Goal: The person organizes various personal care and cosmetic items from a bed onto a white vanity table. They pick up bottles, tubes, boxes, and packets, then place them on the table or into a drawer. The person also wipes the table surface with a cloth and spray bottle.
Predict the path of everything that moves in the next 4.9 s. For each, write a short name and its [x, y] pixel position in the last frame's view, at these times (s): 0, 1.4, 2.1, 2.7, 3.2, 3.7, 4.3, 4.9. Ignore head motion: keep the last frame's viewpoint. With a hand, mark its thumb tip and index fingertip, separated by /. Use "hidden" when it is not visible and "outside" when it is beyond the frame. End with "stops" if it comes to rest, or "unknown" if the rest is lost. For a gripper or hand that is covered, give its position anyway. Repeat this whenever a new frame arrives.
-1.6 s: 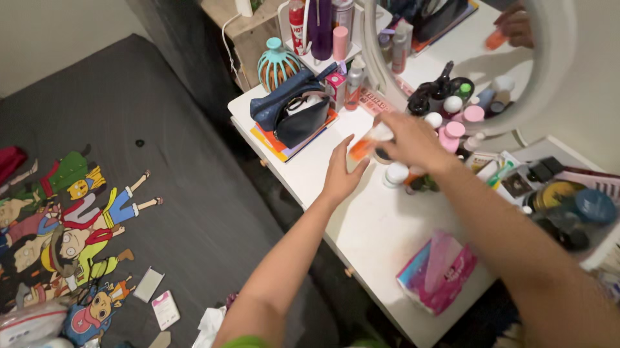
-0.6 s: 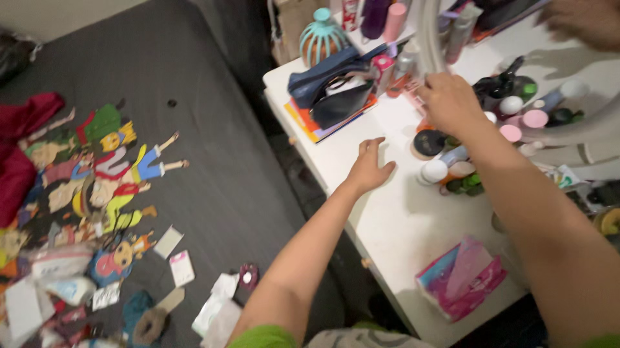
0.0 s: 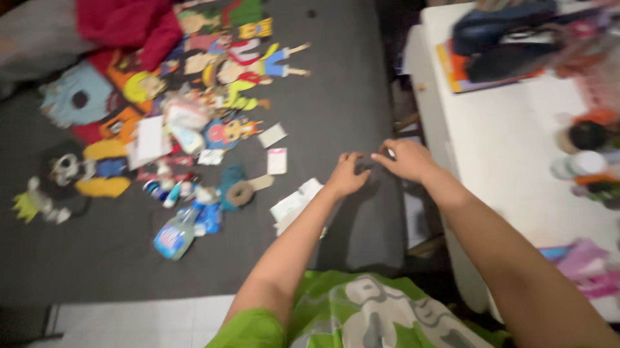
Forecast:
small white bottle with red label: hidden [184, 182] [184, 182] [202, 167] [207, 179] [189, 177] [257, 172] [454, 207]
teal and white tube: [172, 195] [172, 195] [172, 195] hidden hidden [201, 158] [261, 167] [505, 242]
small bottle with red cap: hidden [206, 189] [206, 189] [215, 169] [217, 173] [223, 156] [289, 168] [529, 249]
blue jar with teal lid: [155, 189] [155, 189] [155, 189] [180, 173] [194, 185] [194, 186] [251, 196] [433, 212]
teal striped sock: [230, 182] [245, 184] [254, 201] stops
left hand: [368, 173]/[361, 154] [247, 200]/[235, 194] [227, 208]/[226, 213] [210, 170]/[195, 171] [213, 178]/[206, 183] [192, 181]/[196, 177] [256, 179]/[269, 175] [455, 220]/[446, 220]
right hand: [375, 159]/[384, 154] [283, 190]/[285, 186] [280, 187]/[282, 181] [209, 181]/[223, 171] [213, 179]/[219, 176] [214, 154]/[220, 158] [284, 157]/[286, 159] [522, 236]/[521, 239]

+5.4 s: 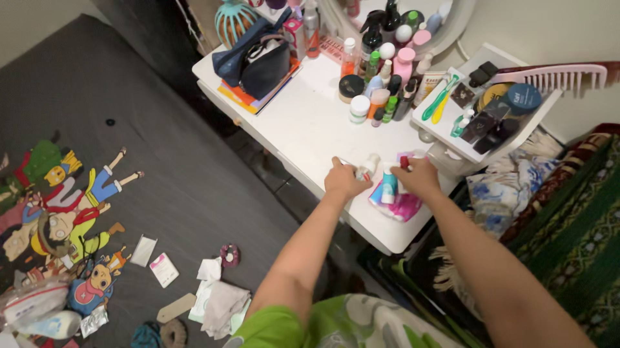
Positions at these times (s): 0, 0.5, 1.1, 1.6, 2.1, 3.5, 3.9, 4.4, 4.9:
teal and white tube: [388, 185] [378, 171] stops
small bottle with red cap: [404, 166] [408, 153] [399, 151] [390, 152] [361, 167] [274, 189] [331, 165] [368, 127] [362, 119]
blue jar with teal lid: [319, 190] [346, 166] [319, 158] [328, 154] [328, 154] [328, 154] [328, 154] [325, 153] [324, 146]
white wet wipe: hidden hidden hidden hidden [365, 185] [274, 213] [318, 185] hidden hidden
left hand: [371, 185]/[357, 177] [360, 164]/[358, 156] [329, 149]/[327, 148] [338, 155]/[328, 129] [352, 169]/[363, 166] [264, 200]/[273, 186] [315, 176]/[317, 159] [321, 160]/[323, 131] [323, 144]/[321, 132]
right hand: [392, 171]/[402, 171] [400, 147]/[403, 155] [401, 137]/[396, 143] [394, 140]/[385, 146] [363, 163]/[356, 155] [284, 226]/[274, 205] [321, 172]/[324, 164] [359, 131]/[368, 125] [360, 133]/[361, 127]

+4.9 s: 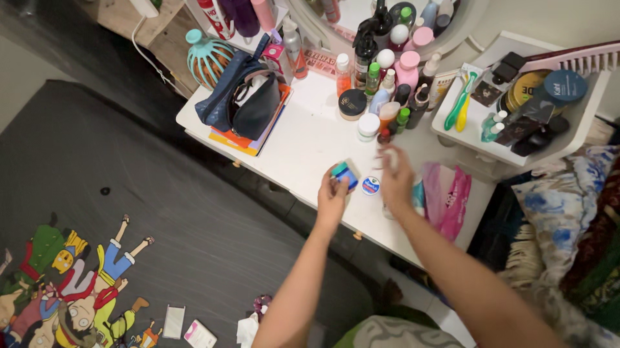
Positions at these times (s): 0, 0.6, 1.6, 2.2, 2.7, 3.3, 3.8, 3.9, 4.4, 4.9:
blue jar with teal lid: [344, 176] [348, 187] [316, 215] [350, 226] [344, 246] [319, 248] [339, 249] [342, 247] [364, 182] [444, 128]
small round blue and white tin: [371, 186] hidden [344, 196] [365, 213] [365, 238] [365, 244] [354, 252] [355, 254] [375, 191] [416, 145]
white wet wipe: hidden hidden [350, 197] [377, 203] [377, 227] [376, 253] [368, 279] [370, 275] hidden hidden
left hand: [347, 179]/[340, 165] [336, 185]/[349, 175] [325, 203]/[327, 201] [352, 214]/[366, 217] [351, 243]/[361, 237] [328, 255]/[317, 236] [357, 272]/[341, 246] [363, 271]/[343, 243] [386, 197]/[364, 177] [441, 147]/[435, 113]
right hand: [387, 160]/[384, 151] [358, 184]/[359, 158] [346, 208]/[343, 188] [373, 208]/[379, 189] [387, 225]/[380, 220] [368, 258]/[370, 241] [364, 262]/[355, 247] [365, 257]/[356, 242] [403, 195]/[395, 184] [454, 147]/[457, 110]

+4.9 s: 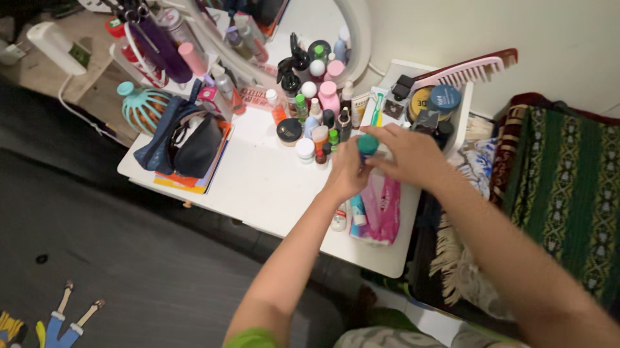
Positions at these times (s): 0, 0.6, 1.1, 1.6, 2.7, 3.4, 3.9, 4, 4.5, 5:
teal and white tube: [357, 210] [357, 210] [357, 210] [357, 210] [372, 194] [331, 203] [348, 271] [346, 273] [334, 287] [321, 303]
blue jar with teal lid: [367, 148] [412, 78] [400, 88] [391, 115] [391, 123] stops
small round blue and white tin: [351, 165] [387, 109] [387, 118] hidden hidden hidden hidden hidden hidden hidden
left hand: [370, 164]/[360, 136] [388, 120]/[386, 96] [388, 131]/[385, 99] [374, 147]/[363, 121] [355, 210]/[338, 203] [321, 209]/[340, 198] [314, 242]/[343, 239] [301, 248]/[325, 232] [327, 293]/[311, 272] [314, 291]/[308, 282]
right hand: [372, 163]/[369, 133] [411, 93]/[415, 65] [399, 98]/[398, 77] [397, 119]/[387, 106] [371, 209]/[380, 191] [325, 237]/[312, 222] [335, 255]/[325, 235] [334, 277]/[320, 255] [327, 308]/[338, 304] [355, 282]/[349, 293]

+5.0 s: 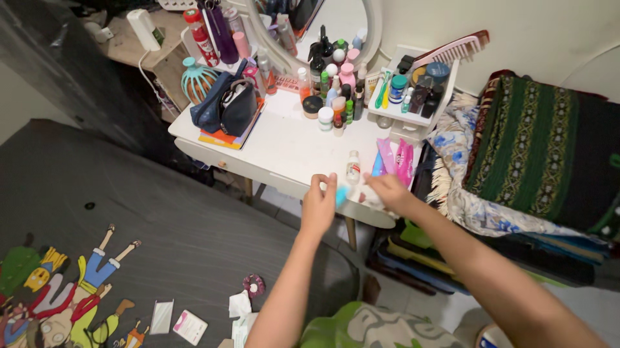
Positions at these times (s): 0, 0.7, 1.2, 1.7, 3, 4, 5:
small white bottle with red label: [353, 167] [353, 167] [353, 167] [355, 162] hidden [372, 127] [371, 118]
teal and white tube: [338, 196] [368, 128] [363, 106] [355, 109] stops
white wet wipe: [367, 197] [386, 138] [376, 146] [367, 152] hidden [339, 142] [363, 137]
left hand: [335, 177]/[329, 183] [327, 148]/[332, 155] [328, 174]/[328, 171] [361, 168]/[346, 159] [349, 170]/[335, 151] [347, 152]/[331, 126] [354, 129]/[321, 111]
right hand: [365, 180]/[360, 196] [371, 136]/[375, 134] [359, 114]/[368, 109] [379, 144]/[372, 137] [342, 158]/[328, 146] [361, 135]/[368, 132] [363, 127]/[373, 121]

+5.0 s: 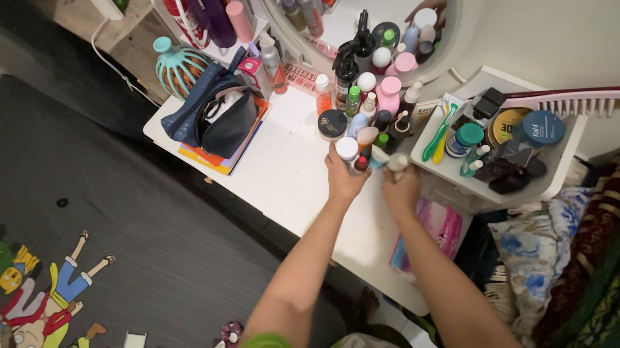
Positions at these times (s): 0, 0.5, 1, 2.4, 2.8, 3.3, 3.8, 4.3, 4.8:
small white bottle with red label: [397, 165] [390, 152] stops
white wet wipe: [383, 192] [398, 184] [312, 246] hidden hidden outside outside outside outside
left hand: [371, 172]/[328, 142] [363, 181]/[321, 150] [299, 267]/[275, 245] outside outside outside outside outside outside
right hand: [384, 168]/[398, 160] [387, 180]/[404, 164] [305, 244]/[304, 236] outside/[267, 330] outside outside outside outside outside

